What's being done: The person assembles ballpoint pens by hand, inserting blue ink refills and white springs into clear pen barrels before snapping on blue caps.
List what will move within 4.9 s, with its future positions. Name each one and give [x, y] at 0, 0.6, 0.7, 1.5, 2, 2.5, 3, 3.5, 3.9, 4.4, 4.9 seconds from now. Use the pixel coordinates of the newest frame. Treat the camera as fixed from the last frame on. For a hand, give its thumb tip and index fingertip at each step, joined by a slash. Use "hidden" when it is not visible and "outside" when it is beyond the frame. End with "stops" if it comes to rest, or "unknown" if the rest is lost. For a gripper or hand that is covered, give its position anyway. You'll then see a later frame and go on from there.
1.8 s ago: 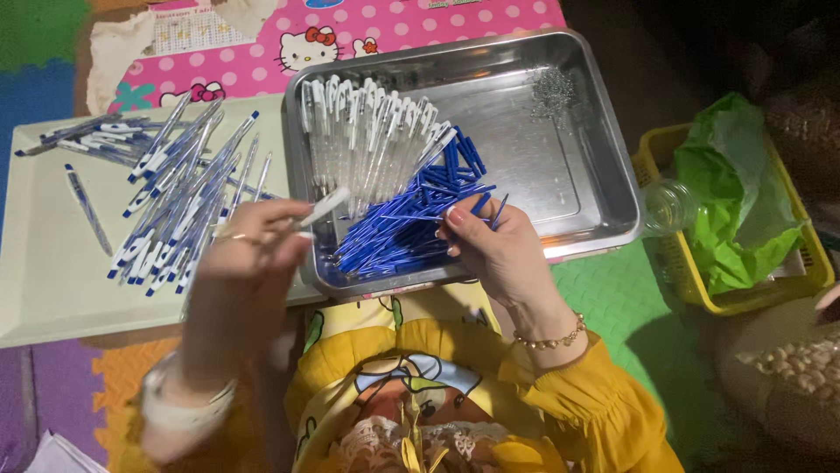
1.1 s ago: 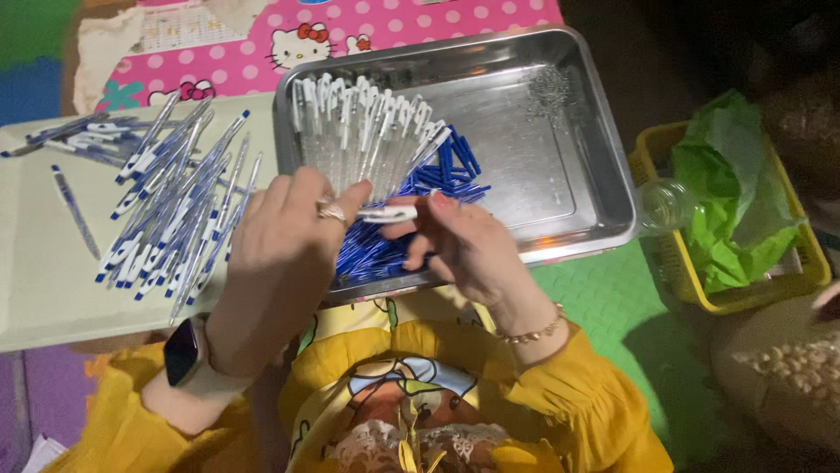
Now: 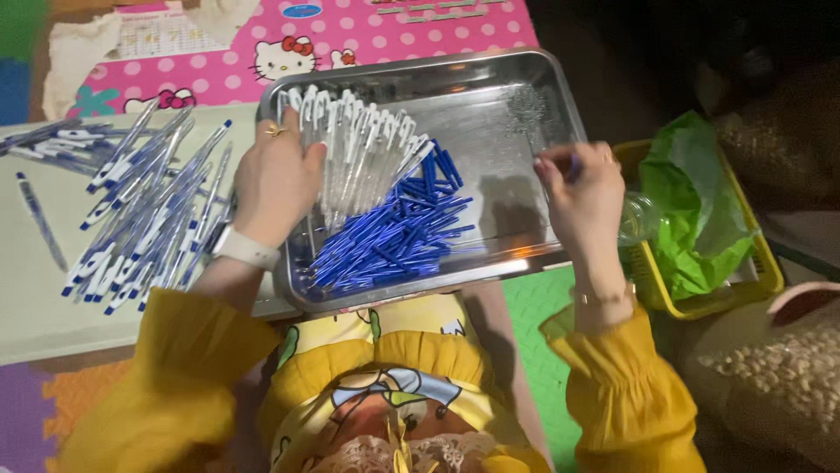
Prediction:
clear pen with white clip: hidden hidden hidden [155, 226] [269, 245] [340, 275] [363, 271] [364, 284] [362, 270] [362, 275] [357, 284]
blue pen cap: hidden hidden hidden hidden [355, 233] [382, 243] hidden hidden hidden hidden [388, 246]
left hand: [322, 149]/[289, 114] [146, 269]/[133, 246] [150, 279]/[148, 255] [181, 226]/[168, 217] [251, 251]/[256, 252] [339, 285]/[339, 261] [359, 300]/[363, 277] [352, 308]/[357, 281] [361, 301]/[357, 276] [355, 303]/[358, 282] [336, 299]/[356, 285]
right hand: [535, 164]/[545, 160] [526, 149]/[524, 161] [478, 191]/[473, 192] [456, 216]/[453, 205] [384, 241]/[378, 228] [386, 233]/[382, 221] [380, 283]/[378, 268] [378, 288]/[372, 279] [377, 274]/[370, 269] [375, 280]/[370, 274] [398, 256]/[381, 237]

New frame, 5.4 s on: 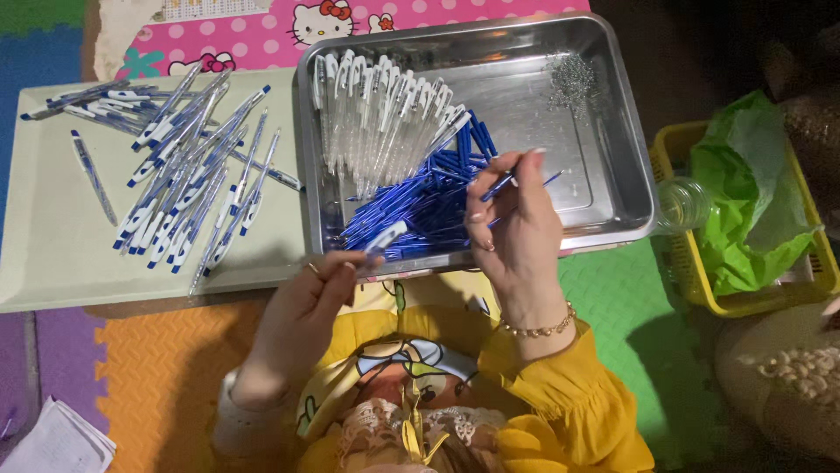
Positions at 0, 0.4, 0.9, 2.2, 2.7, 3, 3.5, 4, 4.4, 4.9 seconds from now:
clear pen with white clip: [361, 254] [380, 200] [369, 206] [264, 225] [288, 227] [272, 233] [260, 230] [310, 115] [364, 115] hidden
blue ink refill: [525, 192] [459, 208] [463, 213] [499, 206] [403, 213] [363, 211] [390, 211] [419, 183] [419, 181] [408, 194]
blue pen cap: [496, 188] [430, 221] [417, 235] [475, 191] [449, 199] [435, 203] [416, 210] [449, 196] [447, 195] [441, 205]
left hand: [346, 267]/[374, 257] [400, 167]/[358, 202] [344, 168]/[349, 207] [251, 225]/[234, 202] [273, 229]/[255, 204] [248, 240]/[228, 215] [240, 237]/[205, 210] [313, 125]/[307, 123] [358, 136]/[354, 138] [374, 203]/[373, 179]
right hand: [541, 155]/[498, 162] [445, 195]/[415, 196] [426, 207]/[399, 205] [461, 200]/[446, 189] [393, 230]/[389, 218] [349, 224]/[348, 208] [401, 218]/[403, 202] [436, 202]/[436, 189] [440, 201]/[437, 188] [433, 212]/[430, 199]

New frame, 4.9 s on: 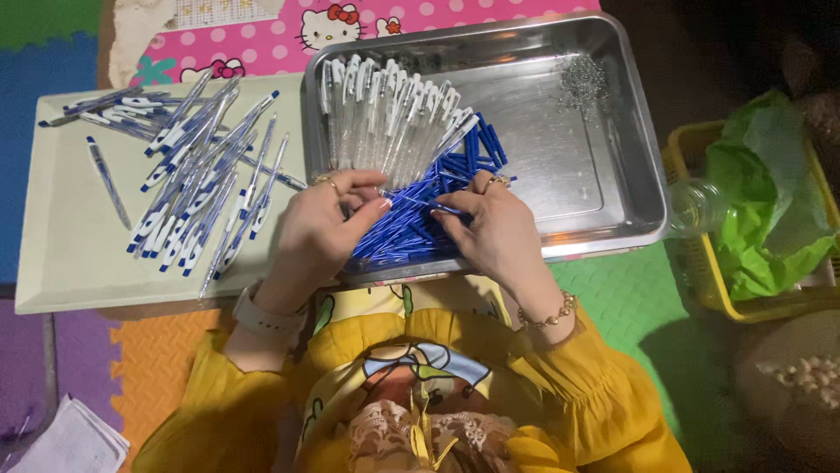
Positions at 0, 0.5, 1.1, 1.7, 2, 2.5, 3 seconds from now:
clear pen with white clip and blue cap: [269, 187] [269, 187] [269, 187] [269, 187] [269, 187] [262, 183] [300, 246]
left hand: [384, 210]/[383, 185] [367, 220]/[362, 219] [408, 231]/[417, 225] [209, 276]/[217, 267] [233, 238]/[236, 231] [251, 223]/[234, 220] [269, 236]/[277, 213]
right hand: [442, 217]/[439, 204] [435, 213]/[428, 186] [445, 227]/[442, 221] [558, 100]/[589, 151] [468, 191]/[463, 188] [467, 198]/[464, 191] [357, 298]/[341, 293]

